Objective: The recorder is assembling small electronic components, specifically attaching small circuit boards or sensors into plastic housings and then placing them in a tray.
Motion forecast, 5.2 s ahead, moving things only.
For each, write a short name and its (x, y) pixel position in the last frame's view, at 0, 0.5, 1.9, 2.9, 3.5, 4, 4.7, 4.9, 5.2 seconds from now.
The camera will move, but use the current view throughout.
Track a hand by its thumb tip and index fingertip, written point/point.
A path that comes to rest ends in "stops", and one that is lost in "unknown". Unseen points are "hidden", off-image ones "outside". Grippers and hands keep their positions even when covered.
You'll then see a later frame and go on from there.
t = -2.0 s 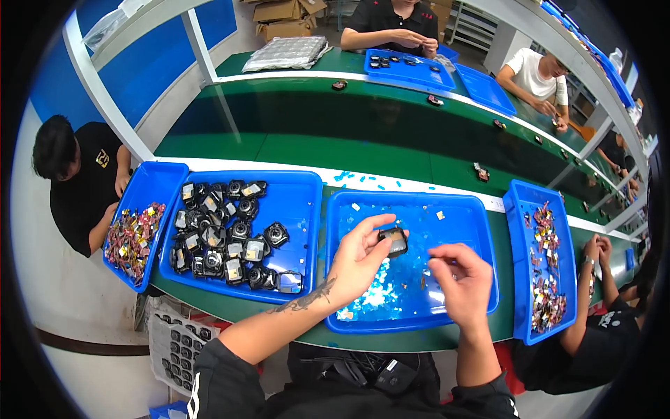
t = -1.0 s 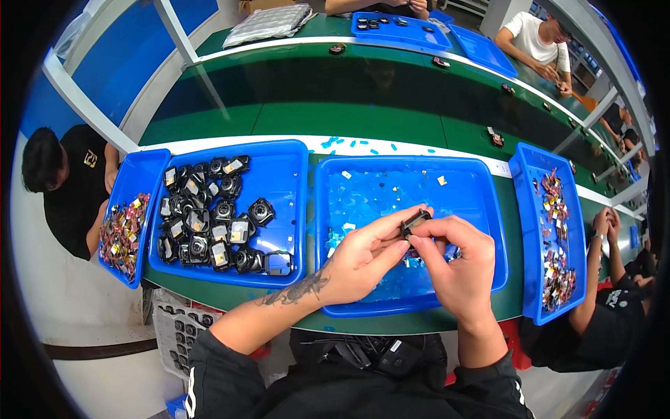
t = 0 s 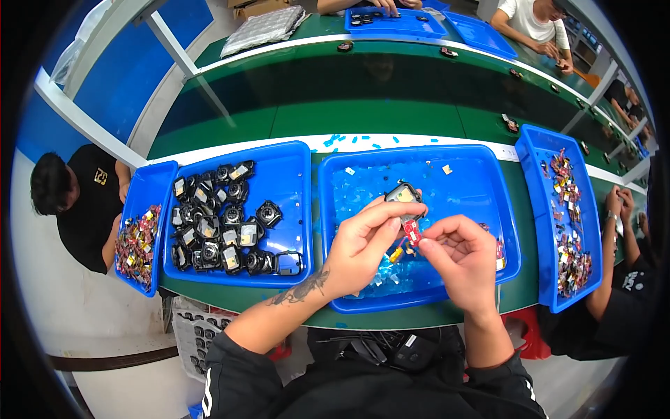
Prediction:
black plastic housing: (403, 196) (409, 216) (409, 227) (403, 228) (424, 113) (446, 106) stops
red circuit board with battery: (410, 231) (417, 241) (419, 228) (417, 227) (424, 108) (447, 101) stops
black plastic housing: (268, 214) (268, 214) (268, 214) (268, 214) (299, 192) (337, 168) (398, 207) (395, 216) (400, 217)
red circuit board with battery: hidden hidden hidden hidden hidden hidden (468, 237) (423, 250) (419, 240)
left hand: (397, 227)/(420, 211) (407, 244)/(422, 225) (419, 249)/(420, 210) (412, 239)/(402, 208) (274, 233)/(270, 208) (312, 149)/(341, 164) (413, 243)/(433, 219) (420, 253)/(430, 227) (419, 257)/(415, 245)
right hand: (420, 245)/(427, 234) (425, 244)/(429, 237) (430, 243)/(454, 222) (418, 242)/(431, 212) (420, 119)/(431, 106) (498, 218)/(500, 210) (478, 229)/(479, 233) (438, 237)/(438, 239) (424, 243)/(431, 225)

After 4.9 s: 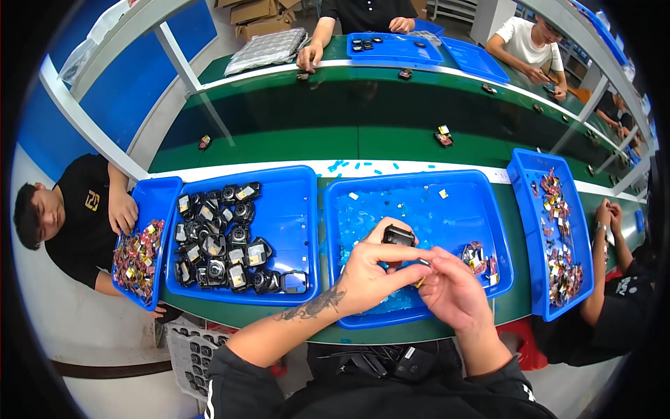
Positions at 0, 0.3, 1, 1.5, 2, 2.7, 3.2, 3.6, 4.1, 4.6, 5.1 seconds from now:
black plastic housing: (398, 238) (400, 238) (393, 237) (399, 244) (412, 233) (419, 240) (410, 229) (410, 239) (415, 242) (414, 251) (415, 249)
red circuit board with battery: (423, 268) (416, 259) (415, 261) (433, 267) (413, 259) (420, 266) (423, 257) (426, 260) (428, 259) (417, 265) (415, 263)
left hand: (420, 271)/(429, 247) (419, 275)/(416, 265) (414, 269)/(411, 262) (411, 257)/(420, 240) (410, 251)/(420, 223) (409, 254)/(420, 223) (401, 251)/(424, 235) (407, 259)/(422, 245) (416, 262)/(424, 251) (409, 265)/(426, 234) (412, 265)/(426, 230)
right hand: (437, 256)/(437, 258) (424, 262)/(431, 245) (428, 268)/(430, 262) (437, 259)/(441, 251) (421, 250)/(422, 242) (422, 246)/(442, 247) (426, 262)/(429, 252) (432, 265)/(437, 252) (434, 262)/(443, 241) (427, 257)/(440, 223) (424, 259)/(436, 220)

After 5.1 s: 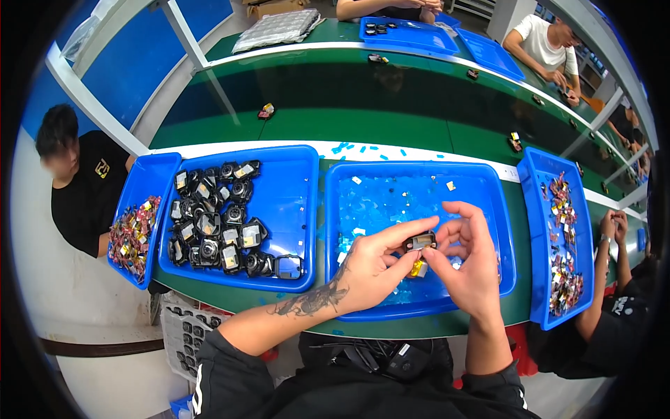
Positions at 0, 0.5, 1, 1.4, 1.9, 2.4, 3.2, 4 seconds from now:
black plastic housing: (420, 242) (428, 140) (470, 141) stops
red circuit board with battery: (420, 257) (426, 139) (470, 137) stops
black plastic housing: hidden hidden hidden (384, 189) (396, 216) (403, 221) (395, 242) (413, 217)
red circuit board with battery: hidden hidden hidden hidden (475, 268) (460, 269) (422, 270) (434, 238)
left hand: (415, 257)/(432, 221) (291, 233)/(290, 201) (251, 218)/(251, 199) (382, 189)/(388, 176) (403, 213)/(404, 203) (405, 213)/(410, 205) (418, 275)/(418, 263) (408, 225)/(409, 187)
right hand: (427, 252)/(444, 212) (428, 146)/(433, 124) (463, 131)/(466, 117) (503, 260)/(504, 246) (477, 284)/(485, 279) (513, 259)/(514, 256) (431, 265)/(428, 266) (445, 244)/(441, 235)

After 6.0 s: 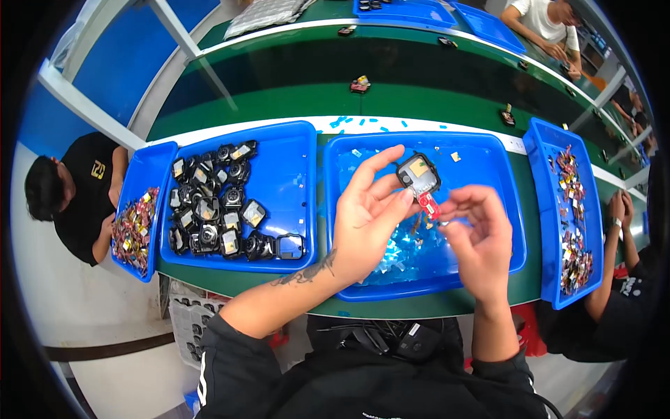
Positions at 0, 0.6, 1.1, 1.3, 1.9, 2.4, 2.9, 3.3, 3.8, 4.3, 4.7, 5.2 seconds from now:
black plastic housing: (419, 174) (428, 192) (425, 195) (428, 221) (426, 196) (422, 199) (382, 173) (372, 94) (394, 98) stops
red circuit board with battery: (427, 205) (433, 216) (432, 219) (434, 217) (432, 207) (421, 202) (381, 183) (366, 89) (391, 95) stops
black plastic housing: hidden hidden hidden hidden hidden hidden hidden hidden (322, 169) (388, 189) (412, 201) (413, 203)
red circuit board with battery: hidden hidden hidden hidden hidden hidden hidden hidden hidden (479, 214) (437, 245) (435, 234)
left hand: (409, 196)/(410, 158) (414, 217)/(436, 196) (424, 221)/(437, 203) (429, 218)/(437, 217) (425, 216)/(432, 185) (422, 215)/(426, 168) (391, 190)/(391, 144) (258, 222)/(271, 197) (328, 160)/(338, 152) (396, 190)/(407, 173) (434, 248)/(435, 222) (428, 241)/(426, 232)
right hand: (440, 216)/(454, 200) (449, 224)/(456, 207) (452, 219)/(464, 189) (453, 215)/(464, 183) (437, 214)/(460, 190) (432, 210)/(456, 182) (418, 167)/(424, 131) (371, 102)/(386, 83) (492, 105)/(491, 100) (478, 230)/(485, 222) (446, 221)/(453, 213) (437, 221)/(444, 220)

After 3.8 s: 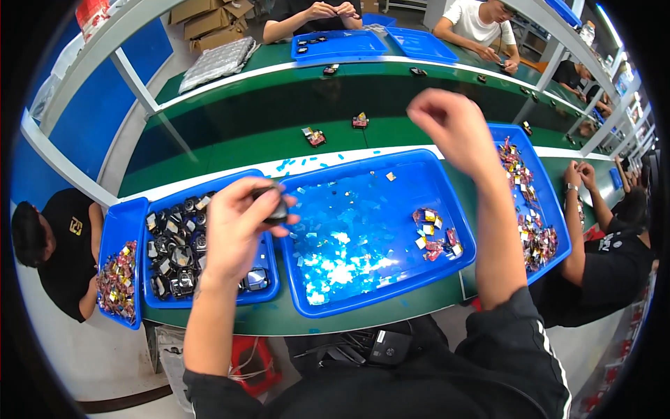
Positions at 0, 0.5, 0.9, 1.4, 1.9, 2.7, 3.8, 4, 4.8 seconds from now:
black plastic housing: (271, 205) (331, 213) (353, 220) (355, 222) (342, 215) (349, 218) (366, 213) (366, 214) (361, 211)
red circuit board with battery: hidden (423, 220) (382, 253) (379, 244) (370, 237) (372, 238) (366, 238) (364, 240) (372, 234)
left hand: (275, 197)/(282, 190) (338, 214)/(346, 197) (380, 256)/(377, 234) (374, 252)/(372, 244) (366, 240)/(364, 232) (368, 241)/(367, 236) (359, 230)/(369, 202) (360, 235)/(371, 205) (349, 222)/(355, 187)
right hand: (412, 122)/(412, 117) (426, 234)/(431, 226) (385, 231)/(391, 223) (378, 233)/(384, 231) (382, 236)/(384, 228) (392, 233)/(380, 215) (371, 227)/(372, 220) (369, 227)/(371, 221) (384, 239)/(387, 228)

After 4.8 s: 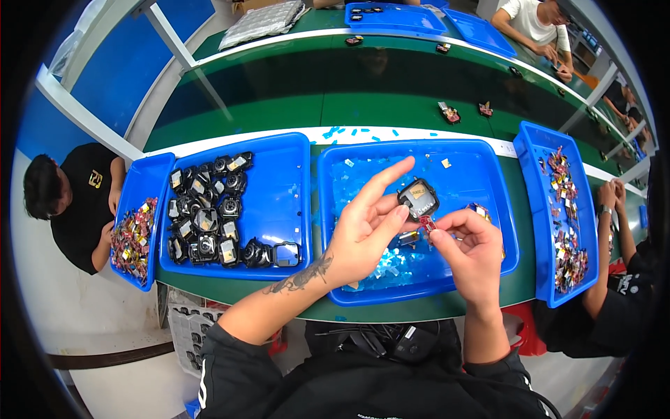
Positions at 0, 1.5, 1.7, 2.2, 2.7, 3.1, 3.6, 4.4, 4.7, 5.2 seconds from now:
black plastic housing: (418, 198) (419, 210) (416, 211) (416, 215) (411, 202) (411, 101) (430, 103) (451, 109) stops
red circuit board with battery: (424, 225) (415, 226) (412, 224) (415, 226) (412, 213) (406, 97) (424, 101) (448, 105) stops
black open plastic frame: (287, 255) (287, 255) (287, 255) (287, 255) (287, 255) (287, 255) (215, 176) hidden hidden hidden
black plastic housing: (258, 252) (258, 252) (258, 252) (258, 252) (258, 252) (258, 252) (258, 252) (260, 253) (276, 240) (428, 252)
left hand: (402, 209)/(414, 170) (414, 234)/(428, 200) (416, 231)/(426, 194) (413, 231)/(425, 193) (411, 220)/(414, 173) (288, 246)/(287, 221) (223, 217)/(220, 213) unknown
right hand: (435, 233)/(440, 221) (425, 221)/(441, 215) (424, 218)/(443, 215) (428, 224)/(443, 201) (424, 214)/(433, 181) (411, 109)/(421, 90) (428, 107)/(436, 91) (268, 253)/(265, 231) (285, 244)/(279, 224) (412, 261)/(411, 254)

